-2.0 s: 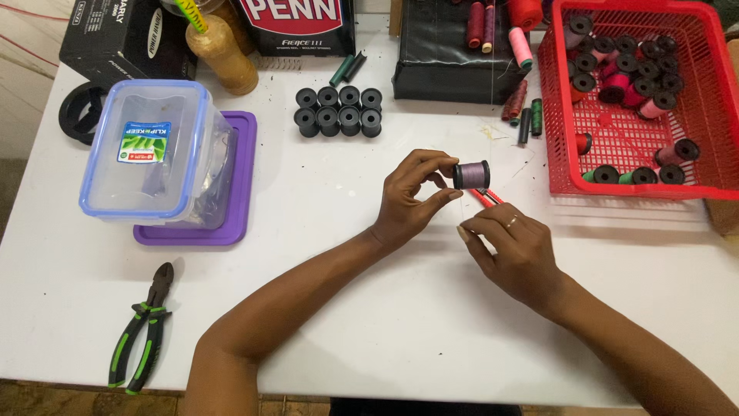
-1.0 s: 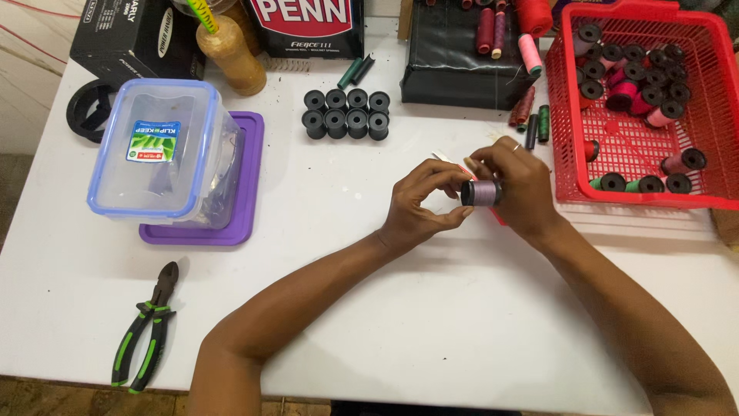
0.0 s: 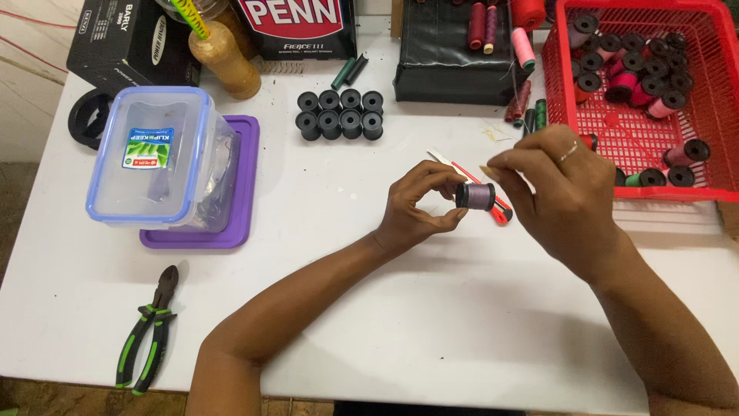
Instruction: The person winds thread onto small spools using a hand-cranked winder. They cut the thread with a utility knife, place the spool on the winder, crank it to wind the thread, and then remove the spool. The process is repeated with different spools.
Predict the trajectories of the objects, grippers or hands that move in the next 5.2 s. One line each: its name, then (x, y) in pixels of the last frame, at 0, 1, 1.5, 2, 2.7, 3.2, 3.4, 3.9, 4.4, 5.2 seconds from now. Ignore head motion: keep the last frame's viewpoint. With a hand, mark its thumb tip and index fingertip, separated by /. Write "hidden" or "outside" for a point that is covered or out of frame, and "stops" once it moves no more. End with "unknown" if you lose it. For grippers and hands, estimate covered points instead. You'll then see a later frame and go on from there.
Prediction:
black spool with mauve thread: (475, 196) (462, 177) (477, 201) (477, 206) (465, 183) (478, 207) (481, 212) (460, 181) (465, 186) (468, 195)
left hand: (460, 206)/(463, 182) (457, 191)/(446, 162) (471, 215)/(466, 184) (473, 219)/(467, 186) (459, 195)/(452, 168) (469, 212)/(469, 189) (474, 224)/(471, 193) (455, 193)/(446, 164) (456, 197)/(451, 171) (462, 209)/(455, 179)
right hand: (490, 158)/(500, 162) (457, 217)/(458, 218) (495, 180)/(499, 182) (469, 169)/(471, 172) (470, 221)/(471, 225) (497, 169)/(504, 170) (486, 153)/(492, 155) (450, 208)/(455, 216) (482, 206)/(490, 211) (463, 183)/(463, 182)

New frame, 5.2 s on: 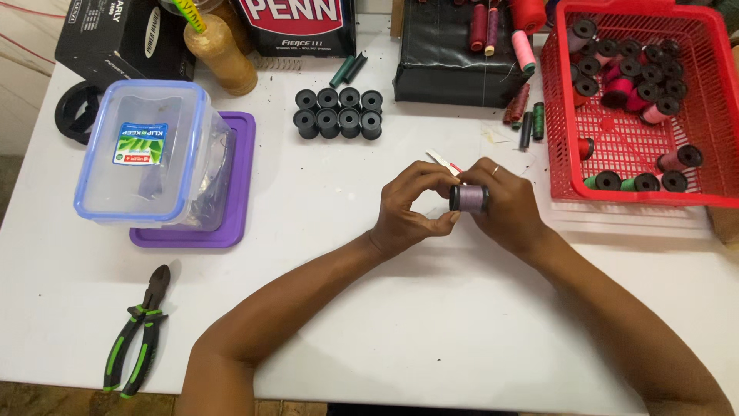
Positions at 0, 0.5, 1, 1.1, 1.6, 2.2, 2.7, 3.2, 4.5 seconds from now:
black spool with mauve thread: (469, 198) (471, 198) (475, 208) (476, 212) (470, 192) (479, 212) (472, 202) (474, 204) (470, 179)
left hand: (462, 211)/(455, 181) (464, 213)/(458, 182) (463, 211)/(464, 191) (467, 222)/(467, 194) (460, 203)/(458, 181) (468, 217)/(473, 207) (472, 219)/(465, 181) (468, 218)/(467, 188) (461, 195)/(460, 177)
right hand: (462, 184)/(462, 184) (483, 238)/(483, 240) (492, 140)/(500, 145) (483, 135)/(485, 139) (464, 213)/(465, 216) (493, 180)/(497, 182) (478, 187)/(482, 187) (493, 181)/(499, 180) (463, 214)/(463, 207)

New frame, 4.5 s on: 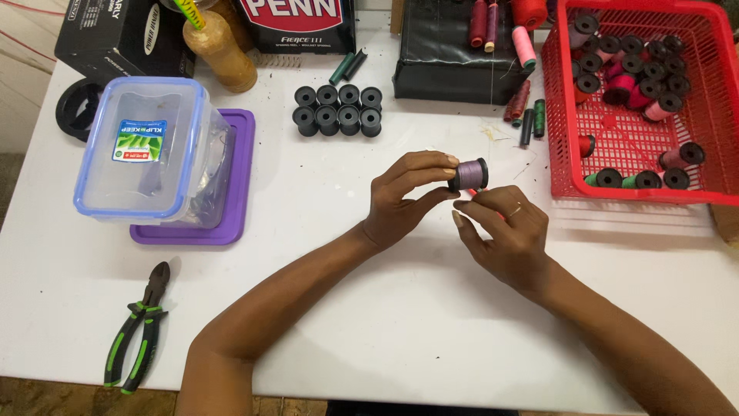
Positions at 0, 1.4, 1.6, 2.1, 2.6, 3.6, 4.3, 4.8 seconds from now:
black spool with mauve thread: (468, 176) (464, 182) (460, 176) (462, 177) (467, 185) (454, 169) (461, 179) (455, 174)
left hand: (459, 192)/(457, 173) (458, 200)/(453, 169) (456, 191)/(448, 161) (455, 194)/(448, 163) (455, 200)/(457, 173) (443, 183)/(438, 151) (451, 193)/(449, 161) (446, 186)/(443, 155)
right hand: (461, 211)/(461, 204) (487, 196)/(489, 202) (472, 219)/(476, 223) (455, 248)/(454, 238) (485, 204)/(504, 207) (450, 218)/(449, 213) (464, 133)/(468, 137) (457, 184)/(456, 185)

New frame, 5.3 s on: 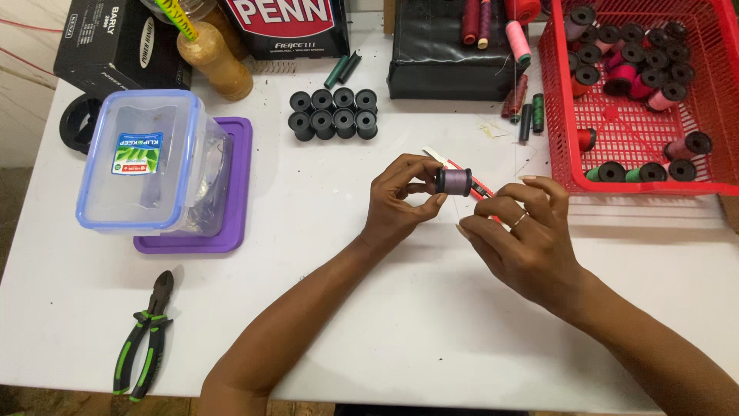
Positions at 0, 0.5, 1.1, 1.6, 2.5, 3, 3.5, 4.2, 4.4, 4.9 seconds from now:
black spool with mauve thread: (454, 181) (459, 190) (455, 188) (450, 181) (456, 190) (455, 188) (441, 173) (459, 192) (459, 192) (453, 185)
left hand: (446, 195)/(440, 163) (445, 203)/(447, 177) (449, 200)/(441, 171) (445, 193)/(437, 164) (451, 201)/(444, 172) (448, 202)/(442, 171) (437, 183)/(428, 158) (454, 202)/(445, 174) (453, 203)/(446, 175) (447, 197)/(441, 169)
right hand: (466, 220)/(467, 225) (477, 169)/(483, 185) (457, 158)/(460, 161) (457, 228)/(454, 226) (464, 148)/(467, 150) (454, 165)/(453, 162) (448, 207)/(453, 210) (475, 167)/(478, 167) (472, 158)/(476, 158) (459, 165)/(458, 166)

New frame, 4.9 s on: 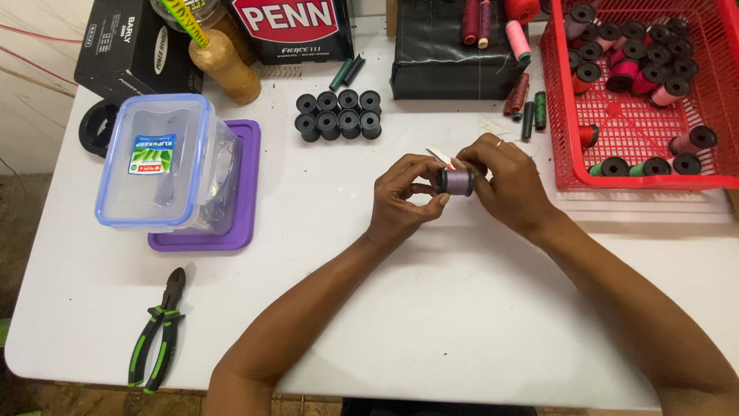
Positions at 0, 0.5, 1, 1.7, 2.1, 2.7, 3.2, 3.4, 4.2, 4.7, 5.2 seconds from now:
black spool with mauve thread: (455, 181) (440, 164) (449, 172) (462, 186) (455, 183) (454, 185) (461, 190) (462, 189) (434, 160) (458, 187) (455, 183)
left hand: (450, 194)/(443, 166) (433, 175)/(426, 153) (445, 183)/(436, 159) (455, 201)/(448, 171) (453, 194)/(445, 164) (458, 197)/(453, 163) (462, 202)/(458, 172) (464, 205)/(460, 178) (437, 173)/(427, 154) (458, 197)/(457, 182) (456, 196)/(452, 176)
right hand: (461, 162)/(460, 163) (449, 197)/(450, 193) (473, 180)/(474, 180) (482, 161)/(482, 164) (474, 168)/(477, 172) (476, 164)/(482, 166) (465, 165)/(463, 165) (466, 163)/(464, 165) (458, 200)/(459, 199) (483, 164)/(482, 166) (462, 173)/(460, 173)

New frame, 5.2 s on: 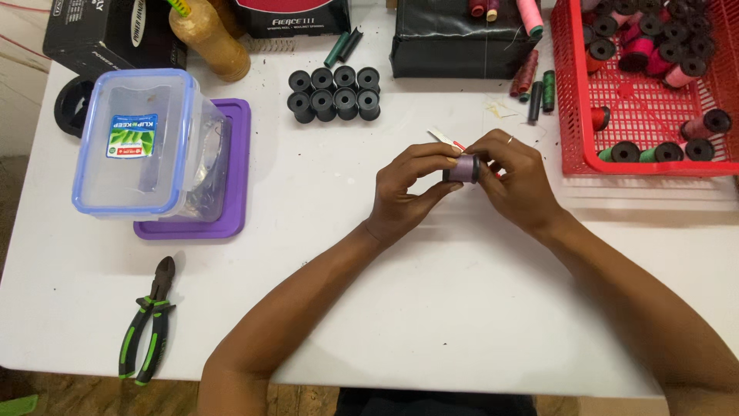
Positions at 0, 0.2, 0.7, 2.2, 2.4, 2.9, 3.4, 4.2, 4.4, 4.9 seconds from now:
black spool with mauve thread: (461, 169) (446, 152) (454, 157) (445, 150) (451, 155) (473, 182) (456, 169) (430, 170) (425, 166) (419, 155)
red utility knife: (476, 166) (476, 166) (476, 166) (476, 166) (476, 166) (476, 166) (476, 166) (476, 166) (479, 165) (494, 155)
left hand: (461, 183)/(458, 161) (447, 167)/(440, 148) (454, 169)/(451, 151) (447, 162)/(437, 141) (452, 168)/(447, 149) (469, 191)/(471, 174) (475, 185)/(462, 155) (440, 185)/(438, 150) (437, 179)/(433, 148) (433, 164)/(425, 133)
right hand: (466, 157)/(464, 157) (456, 171)/(454, 171) (481, 168)/(482, 171) (465, 186)/(468, 189) (481, 173)/(482, 176) (489, 146)/(489, 151) (479, 151)/(476, 155) (476, 153)/(479, 139) (471, 160)/(472, 139) (482, 140)/(486, 139)

